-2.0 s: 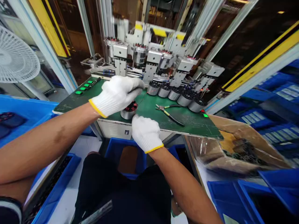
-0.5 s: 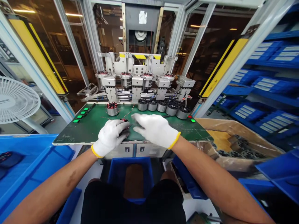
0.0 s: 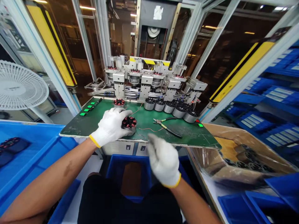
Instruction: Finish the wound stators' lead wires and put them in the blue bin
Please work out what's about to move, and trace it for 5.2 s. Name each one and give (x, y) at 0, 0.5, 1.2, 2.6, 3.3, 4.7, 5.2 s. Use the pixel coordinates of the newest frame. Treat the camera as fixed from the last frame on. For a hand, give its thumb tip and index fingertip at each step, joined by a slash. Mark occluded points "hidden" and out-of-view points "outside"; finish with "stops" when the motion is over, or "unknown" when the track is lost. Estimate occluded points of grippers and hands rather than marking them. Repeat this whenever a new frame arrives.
left hand: (133, 130)/(132, 113) (132, 130)/(132, 114) (131, 131)/(132, 115) (127, 131)/(134, 117) (127, 134)/(133, 118) (126, 129)/(138, 120) unknown
right hand: (144, 147)/(139, 136) (134, 127)/(137, 118) (141, 128)/(141, 124) (132, 131)/(129, 138) (128, 156)/(125, 162) (138, 129)/(138, 127) (159, 130)/(157, 131)

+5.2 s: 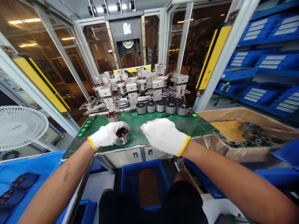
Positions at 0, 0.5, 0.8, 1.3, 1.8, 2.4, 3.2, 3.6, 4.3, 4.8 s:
right hand: (148, 132)/(147, 134) (111, 118)/(113, 118) (134, 147)/(131, 140) (127, 145)/(127, 147) (133, 125)/(129, 126) (137, 137)/(135, 134) (136, 134)/(134, 132) (135, 132)/(135, 131) (137, 140)/(137, 140) (133, 146)/(132, 146)

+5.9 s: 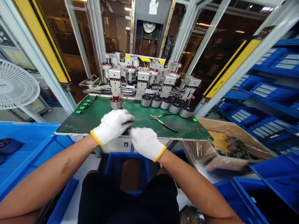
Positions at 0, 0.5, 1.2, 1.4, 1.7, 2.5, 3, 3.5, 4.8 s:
copper-wound stator with lead wires: (127, 126) (128, 124) (127, 122) (127, 121) (128, 119) (129, 122) stops
left hand: (132, 123)/(133, 121) (133, 125)/(131, 120) (128, 128)/(124, 116) (129, 131)/(129, 110) (131, 126)/(131, 112) (131, 129)/(132, 113) (130, 129)/(132, 114) (126, 131)/(134, 116) (134, 129)/(131, 114)
right hand: (132, 133)/(134, 132) (138, 129)/(137, 131) (150, 124)/(147, 120) (121, 164)/(115, 148) (129, 128)/(132, 118) (139, 120)/(137, 123) (137, 119)/(133, 128) (130, 130)/(125, 135) (142, 119)/(137, 115)

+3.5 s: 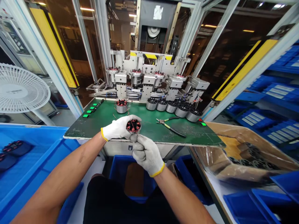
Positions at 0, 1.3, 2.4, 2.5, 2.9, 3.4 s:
left hand: (133, 136)/(140, 121) (141, 135)/(137, 119) unknown
right hand: (137, 136)/(132, 141) (148, 124)/(144, 120) (123, 130)/(116, 126) (126, 148)/(117, 143) (148, 122)/(142, 122) (146, 115)/(141, 117)

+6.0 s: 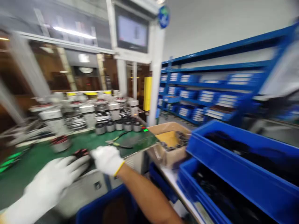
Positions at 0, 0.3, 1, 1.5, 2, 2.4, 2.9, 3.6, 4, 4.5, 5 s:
right hand: (99, 161)/(98, 158) (93, 155)/(91, 152) (89, 171)/(90, 169) (81, 171)/(86, 169) (87, 170)/(90, 170) (92, 156)/(90, 152) (78, 184)/(71, 167) (81, 159)/(84, 166) (84, 163)/(88, 159) (82, 161)/(86, 162) (81, 159)/(79, 170)

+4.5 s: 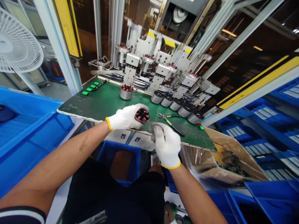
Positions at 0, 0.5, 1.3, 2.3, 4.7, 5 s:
copper-wound stator with lead wires: (142, 117) (141, 117) (140, 117) (140, 119) hidden (113, 179)
left hand: (142, 126)/(146, 110) (144, 125)/(147, 110) (141, 126)/(147, 111) (138, 123)/(137, 101) unknown
right hand: (154, 124)/(150, 125) (150, 121)/(144, 128) (153, 125)/(150, 122) (164, 139)/(156, 134) unknown

